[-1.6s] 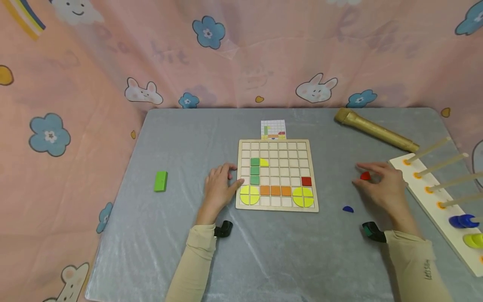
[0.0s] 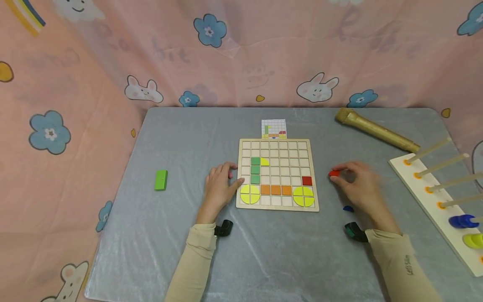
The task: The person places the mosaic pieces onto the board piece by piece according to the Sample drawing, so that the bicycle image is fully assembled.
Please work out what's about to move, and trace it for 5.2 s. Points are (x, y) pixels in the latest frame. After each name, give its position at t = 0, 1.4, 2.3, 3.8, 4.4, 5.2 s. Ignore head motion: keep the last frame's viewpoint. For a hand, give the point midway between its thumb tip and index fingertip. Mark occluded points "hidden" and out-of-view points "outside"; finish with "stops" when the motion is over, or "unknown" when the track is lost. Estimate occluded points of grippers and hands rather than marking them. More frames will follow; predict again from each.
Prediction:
red quarter-circle mosaic piece: (334, 174) (297, 180) stops
blue semicircle mosaic piece: (348, 209) hidden hidden (346, 208) (315, 193) (279, 199)
right hand: (338, 173) (300, 180) (313, 177) (353, 207) (317, 192) (283, 201)

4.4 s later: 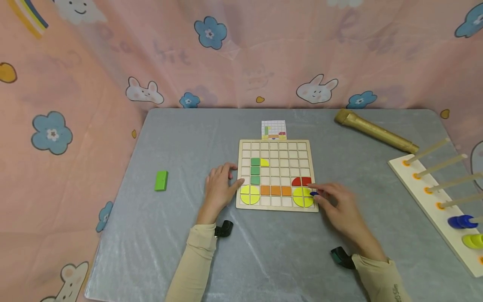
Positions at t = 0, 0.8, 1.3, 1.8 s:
blue semicircle mosaic piece: (315, 194) (278, 200) (277, 198) hidden
right hand: (317, 192) (283, 201) (281, 201) unknown

